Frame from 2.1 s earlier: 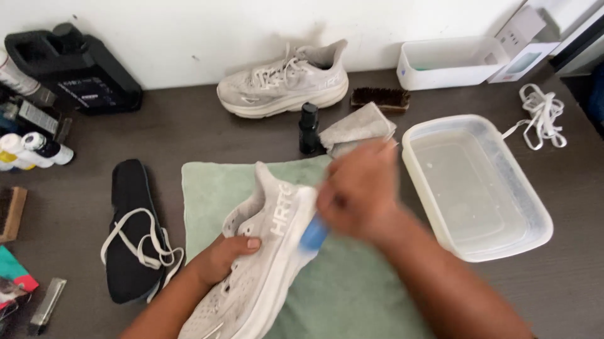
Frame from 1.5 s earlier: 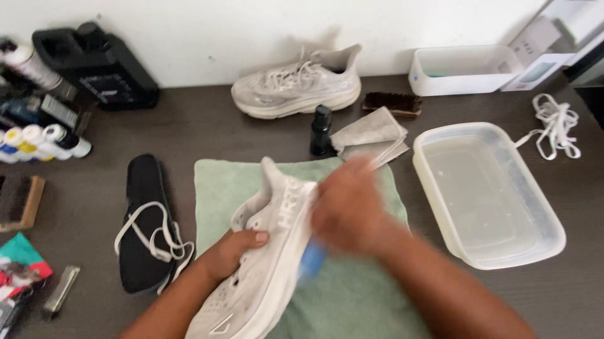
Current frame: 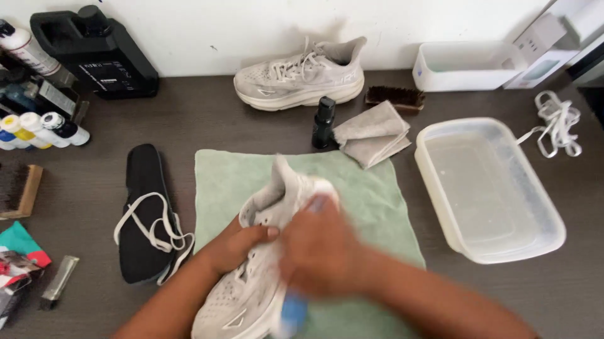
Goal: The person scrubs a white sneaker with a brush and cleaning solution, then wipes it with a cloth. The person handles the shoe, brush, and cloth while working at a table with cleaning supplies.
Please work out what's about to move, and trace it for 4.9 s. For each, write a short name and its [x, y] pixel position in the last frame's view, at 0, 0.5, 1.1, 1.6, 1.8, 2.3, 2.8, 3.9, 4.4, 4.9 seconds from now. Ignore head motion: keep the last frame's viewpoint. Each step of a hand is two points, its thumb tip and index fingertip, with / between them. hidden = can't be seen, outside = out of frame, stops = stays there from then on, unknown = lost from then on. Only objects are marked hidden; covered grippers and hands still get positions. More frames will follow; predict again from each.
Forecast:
white sneaker without laces: [261, 264] [268, 249] [262, 254] [277, 258] [273, 260] [275, 264] [281, 257] [273, 256] [273, 258] [255, 250]
blue and red scrub brush: [297, 292] [322, 221] [295, 303] [330, 221] [316, 255] [330, 251] [355, 188] [339, 213] [337, 216] [300, 291]
left hand: [278, 227]/[297, 191] [283, 217]/[294, 165] [277, 224]/[291, 178] [285, 235]/[303, 180] [286, 240]/[303, 189] [288, 242]/[304, 189] [286, 242]/[305, 194] [274, 237]/[297, 190] [270, 237]/[290, 194] [256, 231]/[276, 227]
right hand: [298, 236]/[308, 249] [320, 189]/[332, 200] [270, 239]/[265, 235] [330, 184]/[343, 197] [313, 206]/[331, 217] [321, 204]/[331, 216] [352, 158]/[362, 178] [341, 174]/[355, 196] [338, 181]/[344, 198] [306, 246]/[307, 246]

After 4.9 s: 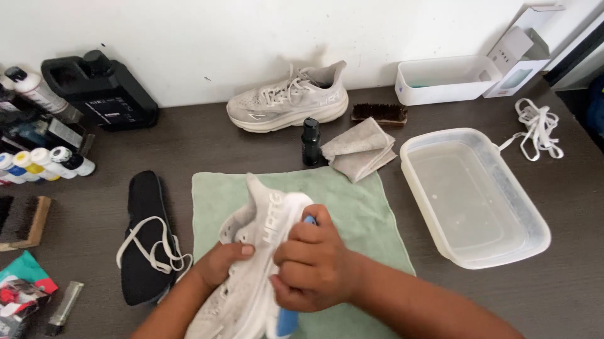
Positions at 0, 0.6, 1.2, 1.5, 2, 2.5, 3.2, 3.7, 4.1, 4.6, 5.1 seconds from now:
blue and red scrub brush: [290, 304] [319, 232] [288, 309] [280, 304] [285, 307] [307, 229] [287, 276] [307, 237] [308, 232] [275, 311] [292, 276]
left hand: [252, 250]/[273, 246] [253, 250]/[277, 241] [259, 248]/[277, 231] [259, 246]/[269, 189] [261, 240]/[274, 207] [274, 238]/[283, 194] [264, 240]/[277, 185] [270, 238]/[281, 183] [271, 243]/[284, 190] [266, 242]/[280, 199] [264, 239]/[277, 188]
right hand: [294, 261]/[296, 261] [325, 198]/[332, 207] [292, 250]/[304, 259] [279, 260]/[298, 268] [288, 250]/[298, 261] [308, 200]/[323, 215] [294, 234]/[298, 243] [296, 234]/[307, 238] [310, 206]/[322, 218] [268, 269]/[292, 272] [298, 233]/[310, 241]

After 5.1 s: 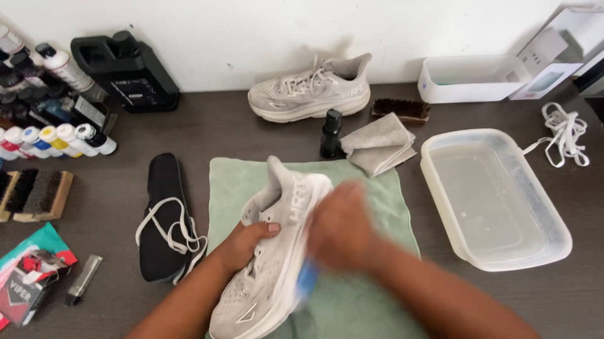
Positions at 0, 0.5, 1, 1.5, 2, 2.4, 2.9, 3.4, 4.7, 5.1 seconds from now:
white sneaker without laces: [273, 252] [273, 248] [261, 238] [268, 236] [265, 232] [257, 227] [257, 228] [259, 227] [274, 255] [266, 258]
blue and red scrub brush: [310, 266] [336, 243] [338, 228] [360, 213] [359, 235] [342, 203] [323, 206] [328, 222] stops
grey cloth: [379, 144] [379, 144] [379, 144] [379, 144] [379, 144] [379, 144] [379, 144] [379, 144] [290, 185] [286, 211]
left hand: [285, 227]/[298, 178] [276, 222]/[290, 185] [258, 208]/[278, 170] [257, 207]/[274, 187] [250, 204]/[271, 199] [243, 197]/[263, 189] [244, 197]/[265, 190] [248, 199]/[268, 192] [268, 227]/[292, 204] [285, 210]/[288, 176]
right hand: [317, 224]/[329, 232] [348, 209]/[347, 221] [361, 188]/[358, 209] [373, 180]/[366, 209] [379, 205]/[378, 240] [356, 216]/[359, 216] [342, 226]/[333, 210] [386, 189]/[377, 176] [310, 198]/[289, 165] [301, 229]/[284, 205]

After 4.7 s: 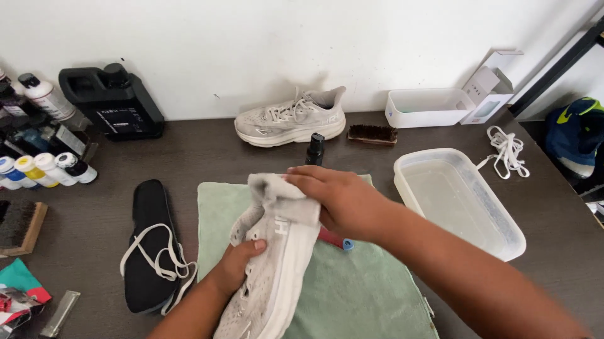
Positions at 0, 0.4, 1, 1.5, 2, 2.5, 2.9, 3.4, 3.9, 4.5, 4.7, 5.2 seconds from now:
white sneaker without laces: [271, 268] [264, 273] [269, 255] [264, 270] [271, 262] [264, 252] [264, 261] [259, 259] stops
grey cloth: [288, 198] [287, 220] [283, 288] [299, 208] [274, 321] [279, 292] [342, 247] [286, 271] [345, 286] [292, 285] [339, 271] [369, 180]
left hand: [265, 241]/[285, 219] [279, 225]/[281, 193] [258, 238]/[287, 245] [263, 241]/[280, 240] [270, 240]/[279, 195] [253, 236]/[280, 233] [254, 241]/[276, 236] [248, 238]/[273, 230] [246, 241]/[265, 233] [249, 239]/[286, 246] [248, 240]/[268, 231] [250, 237]/[270, 231]
right hand: [305, 209]/[285, 179] [300, 237]/[284, 215] [288, 329]/[273, 322] [307, 230]/[300, 197] outside [296, 316]/[274, 296] [358, 263]/[344, 234] [315, 275]/[294, 262] [364, 302]/[346, 266] [317, 292]/[293, 284] [359, 277]/[342, 247] [380, 183]/[381, 161]

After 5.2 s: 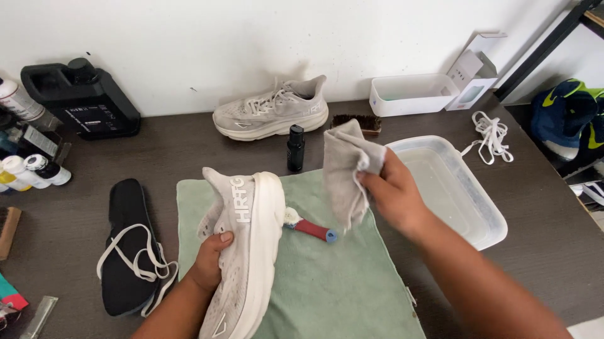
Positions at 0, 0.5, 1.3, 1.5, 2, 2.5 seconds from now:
white sneaker without laces: [242, 256] [246, 258] [250, 255] [247, 255] [297, 265] [285, 261]
blue and red scrub brush: [304, 225] [304, 225] [296, 229] [300, 223] [348, 206] [334, 222]
grey cloth: [349, 172] [325, 172] [333, 170] stops
left hand: [232, 235]/[254, 228] [234, 233]/[256, 226] [236, 231]/[255, 224] [231, 223]/[251, 215] [281, 243]/[281, 224] [271, 220]/[251, 179]
right hand: [359, 176]/[360, 152] [342, 167]/[348, 153] [306, 239]/[306, 225] [311, 236]/[313, 232] [345, 225]/[340, 224] [340, 241]/[331, 237]

